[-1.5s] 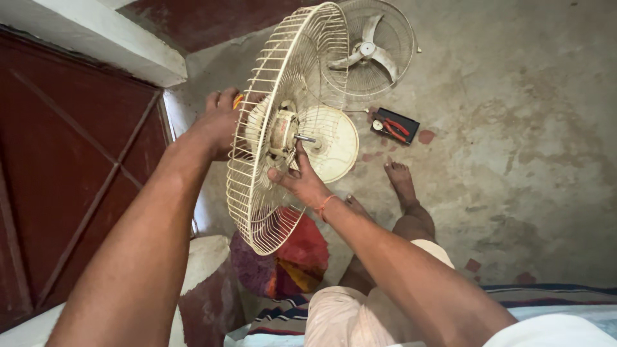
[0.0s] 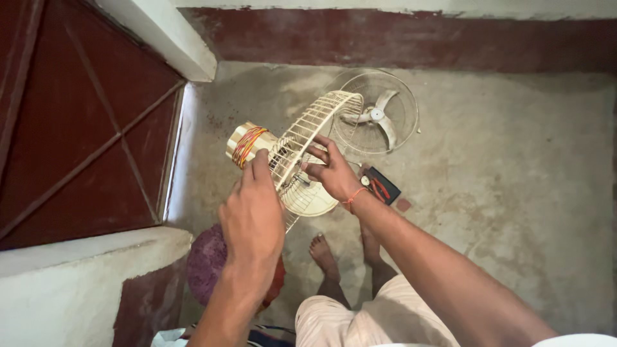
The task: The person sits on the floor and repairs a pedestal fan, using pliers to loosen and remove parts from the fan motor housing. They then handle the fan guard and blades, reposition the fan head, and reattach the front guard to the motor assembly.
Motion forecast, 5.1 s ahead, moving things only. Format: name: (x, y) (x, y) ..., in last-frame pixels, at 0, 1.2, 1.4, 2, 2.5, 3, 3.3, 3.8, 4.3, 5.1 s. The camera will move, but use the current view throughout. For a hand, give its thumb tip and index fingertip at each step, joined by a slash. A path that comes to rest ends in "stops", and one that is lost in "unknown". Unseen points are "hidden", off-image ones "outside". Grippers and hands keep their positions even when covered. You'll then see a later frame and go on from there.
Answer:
cream wire rear fan guard with centre ring: (307, 159) (415, 167) (431, 164) (407, 134) (374, 135) (362, 153) (355, 150) (347, 151) (354, 164) (375, 147)
red-handled pliers: (378, 188) (378, 188) (378, 188) (378, 188) (378, 188) (378, 188) (378, 188) (378, 188) (377, 189) (422, 163)
left hand: (271, 189)/(260, 151) (356, 180)/(352, 167) (365, 190)/(360, 179) (372, 197)/(357, 187) (366, 196)/(354, 189) (354, 203)/(346, 198) (346, 197)/(340, 191) (339, 193)/(333, 187) (335, 195)/(333, 188) (353, 195)/(345, 187)
right hand: (305, 167)/(313, 137) (483, 151)/(409, 145) (494, 155)/(420, 150) (481, 120)/(415, 139) (434, 133)/(389, 152) (405, 154)/(378, 169) (405, 175)/(392, 178) (389, 191)/(388, 184) (375, 188)/(378, 183) (436, 170)/(430, 152)

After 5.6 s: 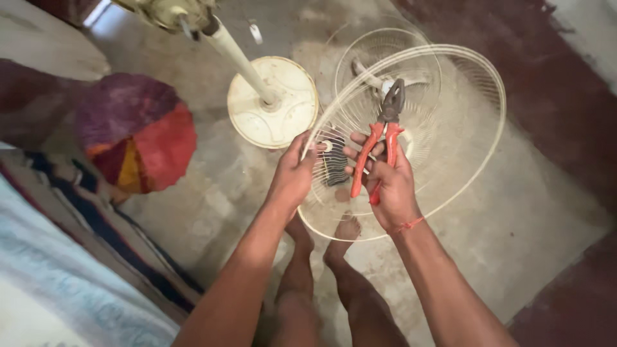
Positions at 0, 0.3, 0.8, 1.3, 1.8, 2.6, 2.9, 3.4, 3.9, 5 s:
cream wire rear fan guard with centre ring: (397, 143) (342, 156) (196, 176) (146, 146) (134, 121) (119, 101) (123, 96) (127, 95) (123, 92) (121, 90)
red-handled pliers: (383, 137) (397, 173) outside outside outside outside outside outside outside outside
left hand: (315, 147)/(316, 130) (284, 142)/(281, 123) (182, 135)/(193, 106) (157, 137)/(146, 28) (136, 111)/(161, 11) (123, 88)/(176, 26) (123, 81)/(180, 30) (123, 70)/(183, 28) (114, 66)/(180, 26) (106, 63)/(178, 30)
right hand: (373, 171)/(371, 131) (366, 183)/(366, 138) (284, 184)/(261, 150) (245, 157)/(228, 117) (245, 146)/(226, 110) (223, 136)/(221, 117) (229, 133)/(231, 122) (233, 140)/(227, 107) (228, 149)/(210, 114) (236, 139)/(216, 109)

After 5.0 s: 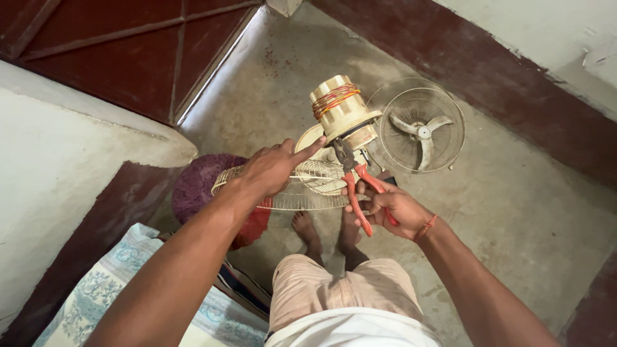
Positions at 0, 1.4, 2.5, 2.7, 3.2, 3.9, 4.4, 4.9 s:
cream wire rear fan guard with centre ring: (289, 185) (291, 184) (404, 206) (420, 196) (431, 156) (402, 146) (365, 138) (367, 143)
red-handled pliers: (356, 181) (356, 174) (461, 195) (472, 194) (457, 188) (426, 178) (404, 193) (393, 198)
left hand: (275, 169)/(325, 143) (275, 171)/(324, 142) (405, 187)/(411, 160) (415, 172)/(409, 148) (385, 160)/(376, 149) (354, 161)/(349, 151) (335, 145)/(330, 136) (331, 154)/(327, 146)
right hand: (374, 205)/(355, 188) (366, 209)/(357, 193) (513, 211)/(466, 173) (516, 201)/(476, 173) (462, 191)/(461, 174) (427, 185)/(427, 168) (401, 198)/(399, 186) (403, 187)/(402, 182)

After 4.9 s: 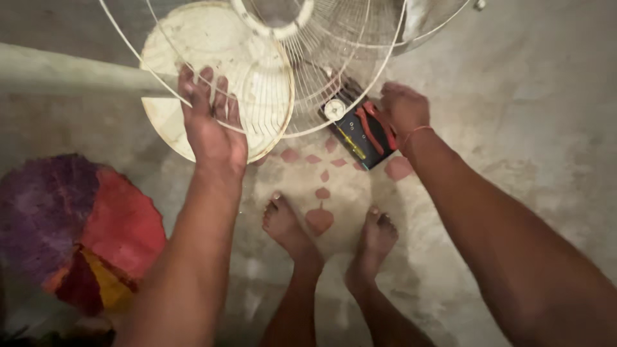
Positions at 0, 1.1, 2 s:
cream wire rear fan guard with centre ring: (265, 24) (447, 31) hidden
left hand: (187, 85)/(185, 67) (82, 259)/(148, 174) outside

